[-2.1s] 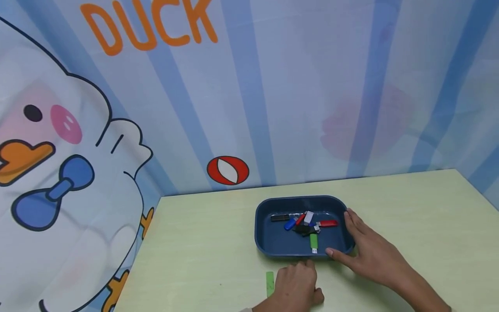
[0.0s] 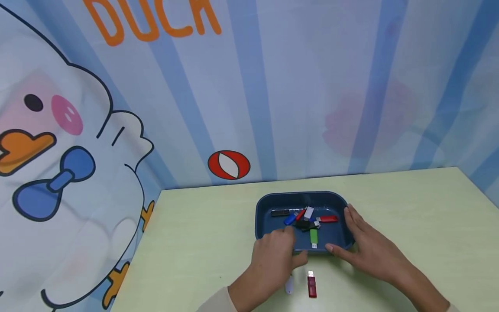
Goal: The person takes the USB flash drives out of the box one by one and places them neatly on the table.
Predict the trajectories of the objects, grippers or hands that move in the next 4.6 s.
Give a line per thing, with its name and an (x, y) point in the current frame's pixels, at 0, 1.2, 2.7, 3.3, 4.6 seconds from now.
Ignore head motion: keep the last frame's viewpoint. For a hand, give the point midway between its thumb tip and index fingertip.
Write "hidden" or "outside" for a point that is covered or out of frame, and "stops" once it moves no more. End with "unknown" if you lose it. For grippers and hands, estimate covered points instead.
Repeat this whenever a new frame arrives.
black USB flash drive: (280, 213) (280, 213) (285, 213) (286, 213) (300, 220)
left hand: (297, 242) (278, 211) (280, 209) (281, 209) (297, 214)

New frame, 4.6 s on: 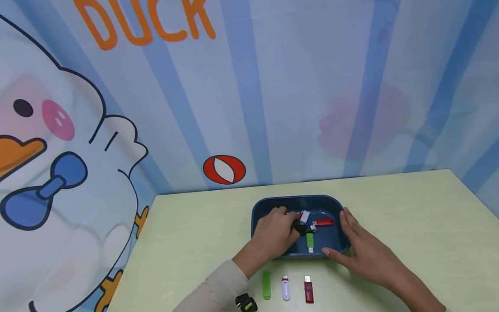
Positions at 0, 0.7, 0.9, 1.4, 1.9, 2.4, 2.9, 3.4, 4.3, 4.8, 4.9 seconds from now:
black USB flash drive: (296, 224) (299, 228) (300, 229) (300, 233) (301, 237) (305, 242) (308, 248) (311, 254) (318, 266) (323, 273) (325, 277)
left hand: (292, 218) (298, 222) (298, 223) (300, 227) (302, 230) (307, 235) (310, 241) (312, 248) (317, 257) (323, 266) (325, 269)

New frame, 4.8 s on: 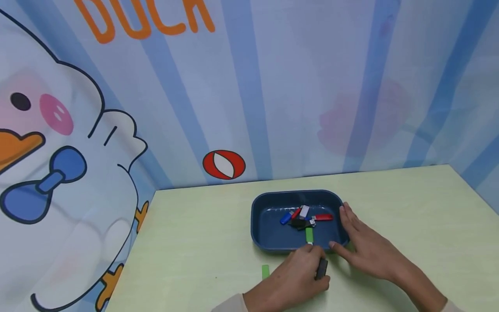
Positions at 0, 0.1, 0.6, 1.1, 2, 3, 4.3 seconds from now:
black USB flash drive: (322, 268) (324, 272) (327, 278) (329, 278) hidden (327, 282) (326, 282)
left hand: (322, 261) (323, 264) (326, 271) (325, 270) (324, 269) (322, 274) (325, 267)

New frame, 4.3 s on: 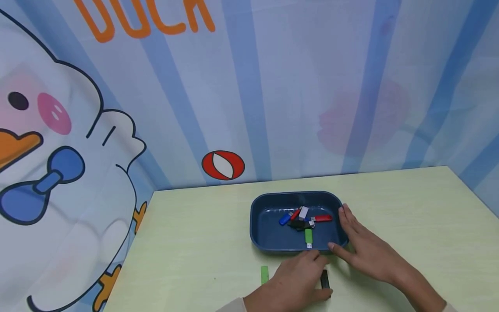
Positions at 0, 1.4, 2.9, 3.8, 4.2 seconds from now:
left hand: (325, 269) (294, 222) (284, 215) stops

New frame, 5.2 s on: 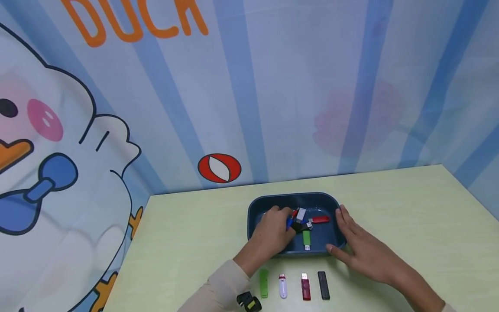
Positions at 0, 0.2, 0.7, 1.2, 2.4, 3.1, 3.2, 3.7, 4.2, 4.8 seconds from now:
blue USB flash drive: (289, 222) (291, 223) (296, 227) (302, 233) (323, 259) (332, 278) (333, 281) (339, 286) (342, 284) (343, 283)
left hand: (289, 215) (291, 217) (296, 220) (302, 226) (323, 253) (332, 271) (334, 275) (338, 279) (339, 277) (341, 276)

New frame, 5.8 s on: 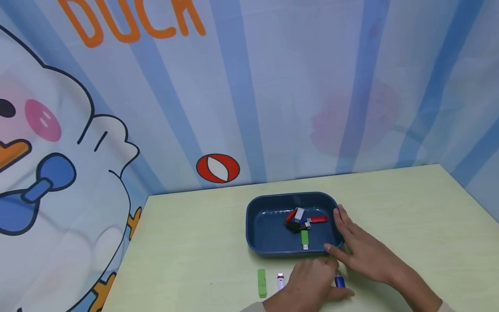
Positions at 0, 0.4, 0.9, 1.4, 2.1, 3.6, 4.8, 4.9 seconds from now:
left hand: (337, 270) (325, 250) (294, 232) (270, 221) (268, 222) unknown

